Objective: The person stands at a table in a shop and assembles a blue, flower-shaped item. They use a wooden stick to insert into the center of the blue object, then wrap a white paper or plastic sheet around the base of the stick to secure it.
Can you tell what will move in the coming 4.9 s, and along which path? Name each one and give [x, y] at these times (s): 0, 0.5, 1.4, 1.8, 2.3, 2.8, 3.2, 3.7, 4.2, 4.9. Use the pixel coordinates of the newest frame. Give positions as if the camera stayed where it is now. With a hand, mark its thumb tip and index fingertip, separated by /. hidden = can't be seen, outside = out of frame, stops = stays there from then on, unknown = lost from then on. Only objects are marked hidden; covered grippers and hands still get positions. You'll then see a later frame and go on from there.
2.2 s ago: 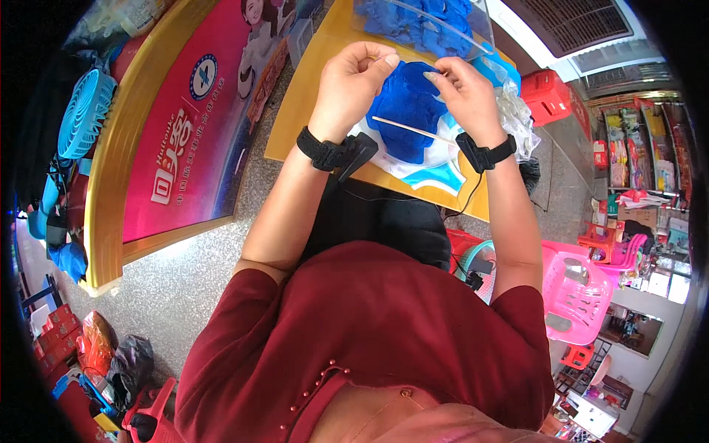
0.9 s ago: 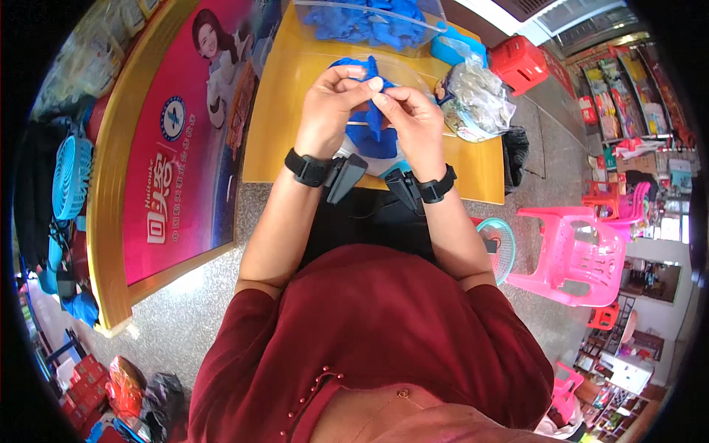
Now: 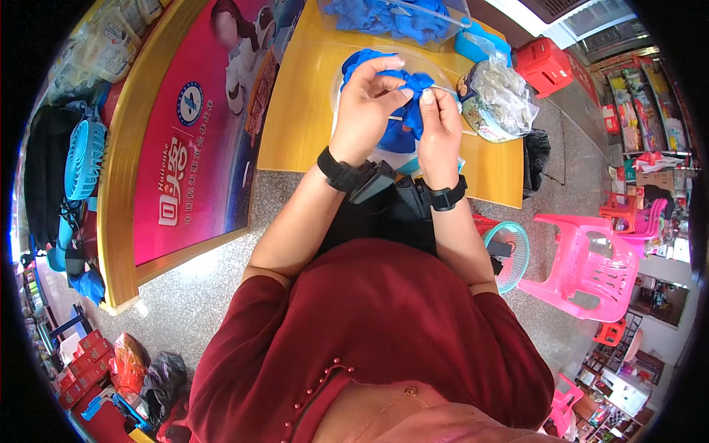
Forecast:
blue fabric petal piece: [414, 100] [403, 97] [416, 100] [416, 98] [422, 88] [421, 99] [419, 103] [411, 93] [408, 125] [410, 92]
left hand: [406, 92]/[405, 66] [398, 79]/[401, 71] [398, 98]/[414, 83] [404, 100]/[415, 83] [403, 94]/[397, 75] [413, 92]/[411, 81] [412, 91]/[414, 71] [411, 81]/[415, 85] [428, 108]/[427, 117] [410, 86]/[420, 97]
right hand: [425, 93]/[418, 97] [413, 109]/[415, 98] [420, 109]/[422, 106] [420, 108]/[422, 106] [423, 107]/[421, 105] [439, 96]/[428, 98] [439, 109]/[431, 105] [412, 110]/[418, 106] [400, 146]/[402, 152] [397, 130]/[413, 85]

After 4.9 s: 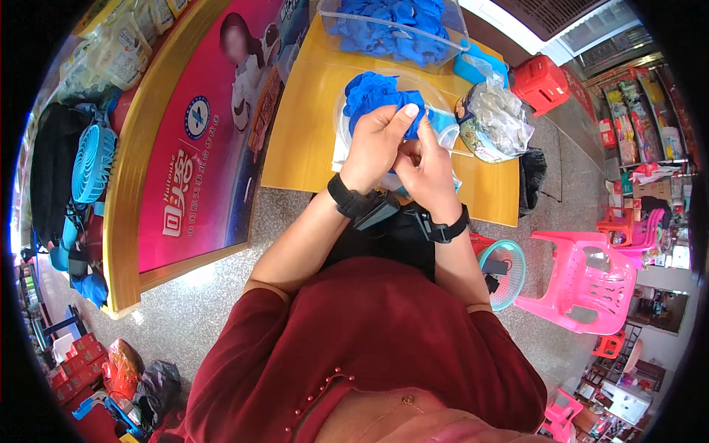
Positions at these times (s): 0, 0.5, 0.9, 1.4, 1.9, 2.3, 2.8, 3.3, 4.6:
blue fabric petal piece: [410, 115] [403, 119] [376, 95] [372, 93] [401, 111] [392, 97] [392, 102] [404, 123] [393, 118]
wooden stick: hidden hidden [408, 146] [414, 123] [420, 141] [417, 141] [414, 144] [413, 157] [406, 159]
left hand: [410, 110]/[419, 120] [402, 101]/[414, 112] [365, 76]/[383, 86] [356, 74]/[378, 85] [397, 101]/[414, 111] [387, 88]/[406, 97] [387, 93]/[397, 107] [404, 102]/[407, 95] [379, 95]/[401, 101]
right hand: [397, 153]/[412, 109] [399, 148]/[396, 136] [423, 155]/[421, 144] [432, 147]/[434, 138] [417, 142]/[409, 144] [421, 149]/[407, 157] [418, 159]/[402, 167] [416, 162]/[402, 171] [412, 165]/[395, 174]

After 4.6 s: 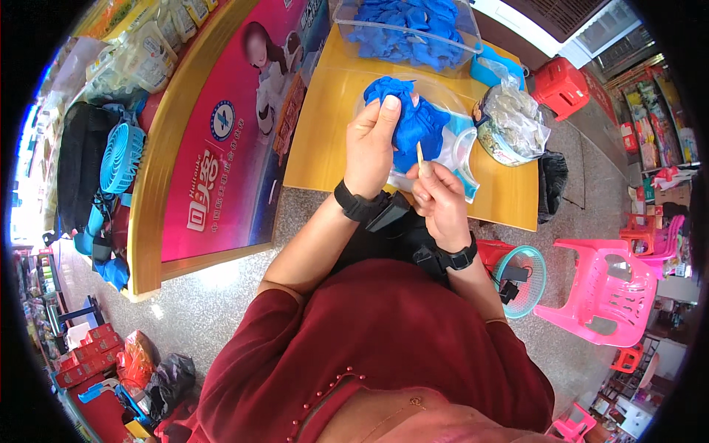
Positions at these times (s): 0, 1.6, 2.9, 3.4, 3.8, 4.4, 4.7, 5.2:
wooden stick: [421, 161] [438, 150] [433, 163] [424, 157] [424, 163] [432, 147] stops
left hand: [392, 98]/[414, 104] [398, 102]/[411, 109] [405, 113]/[417, 117] [396, 102]/[411, 105] [404, 110]/[420, 114] [422, 122]/[429, 116] [411, 116]/[412, 128] [418, 112]/[416, 126]
right hand: [427, 166]/[412, 175] [445, 165]/[448, 158] [438, 165]/[420, 166] [429, 165]/[419, 158] [431, 164]/[412, 173] [440, 160]/[433, 159] stops

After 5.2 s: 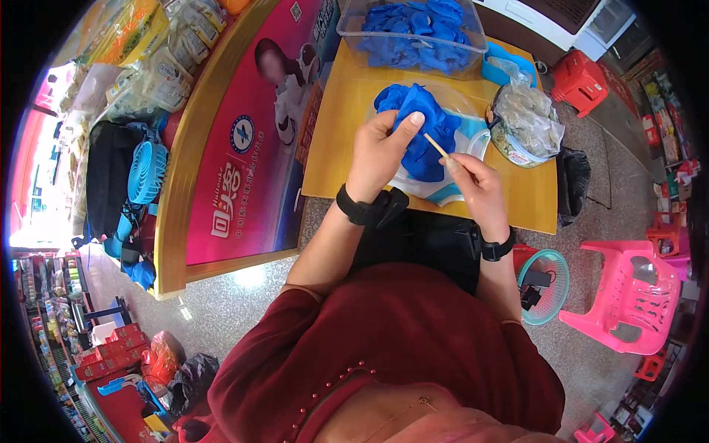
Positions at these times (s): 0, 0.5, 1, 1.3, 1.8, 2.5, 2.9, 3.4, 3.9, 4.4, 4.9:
blue fabric petal piece: [419, 117] [427, 124] [413, 121] [403, 119] [406, 125] [397, 130] [384, 123] [417, 152] [431, 164] [423, 157] [412, 125]
wooden stick: [442, 152] [451, 150] [443, 150] [437, 152] [445, 151] [442, 156] [462, 136] [466, 172] [466, 172] [466, 172] [453, 121]
left hand: [422, 118]/[421, 131] [432, 132]/[429, 143] [407, 111]/[412, 109] [401, 107]/[402, 111] [393, 111]/[409, 113] [380, 102]/[401, 106] [376, 100]/[394, 105] [413, 127]/[428, 134] [429, 138]/[439, 144] [416, 131]/[426, 137] [400, 103]/[415, 111]
right hand: [451, 163]/[447, 160] [451, 161]/[445, 156] [448, 161]/[439, 163] [444, 167]/[437, 165] [452, 169]/[440, 170] [458, 180]/[445, 183] [468, 154]/[475, 133] outside outside outside [473, 146]/[471, 131]

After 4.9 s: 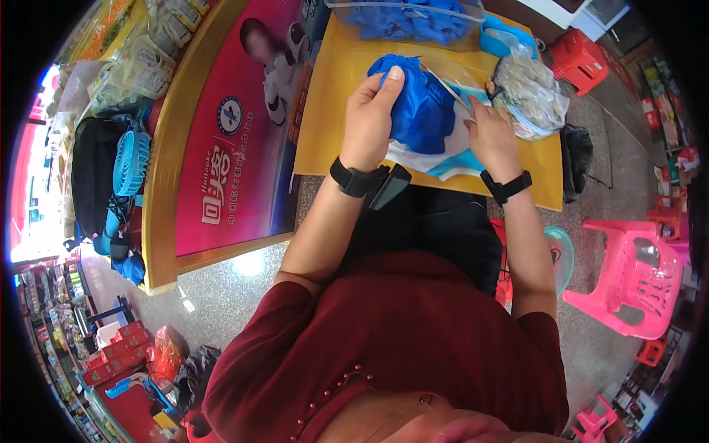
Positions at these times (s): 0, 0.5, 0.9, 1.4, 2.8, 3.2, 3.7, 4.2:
blue fabric petal piece: [410, 94] [392, 81] [387, 79] [423, 98] [430, 96] [439, 99] [441, 115] [440, 114]
wooden stick: [452, 93] [444, 100] [433, 111] [456, 126] [457, 134] [460, 134] [460, 138] [458, 139]
left hand: [396, 71]/[413, 80] [375, 60]/[392, 77] [367, 57]/[385, 74] [429, 85]/[432, 96] [449, 109]/[453, 106] [432, 93]/[434, 94] [445, 95]/[446, 101] [435, 82]/[440, 74]
right hand: [474, 118]/[471, 103] [484, 142]/[479, 131] [471, 149]/[467, 138] [467, 143]/[465, 130] [464, 144]/[453, 140] [465, 146]/[460, 135] [464, 147]/[459, 137] [462, 148]/[450, 136]

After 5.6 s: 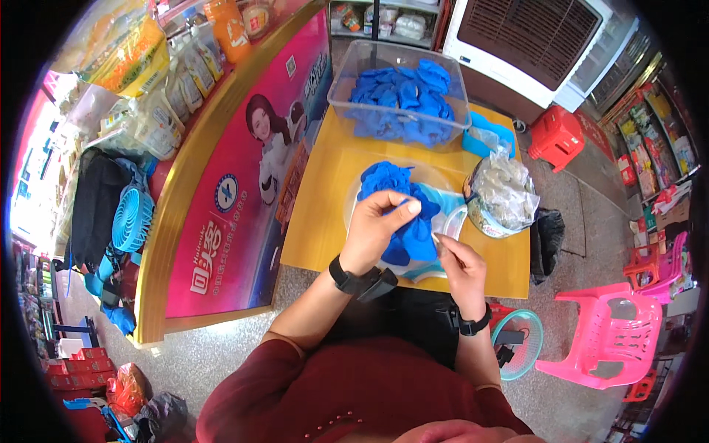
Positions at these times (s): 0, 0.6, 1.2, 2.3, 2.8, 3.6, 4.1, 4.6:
blue fabric petal piece: [417, 227] [412, 219] [419, 243] [398, 247] [387, 235] [415, 245] [424, 229] [418, 215]
wooden stick: [436, 238] [437, 231] [442, 246] [447, 244] [438, 250] [441, 242] [442, 233] [450, 235]
left hand: [415, 207]/[416, 208] [397, 196]/[404, 205] [416, 227]/[406, 240] [392, 210]/[393, 222] [386, 211]/[394, 211] [419, 249]/[415, 243] [413, 232]/[409, 228] [409, 210]/[408, 206]
right hand: [441, 249]/[440, 236] [441, 246]/[440, 232] [446, 258]/[445, 244] [412, 222]/[409, 224] [405, 247]/[406, 241] [415, 252]/[411, 250] [428, 239]/[426, 240] [531, 201]/[531, 196]

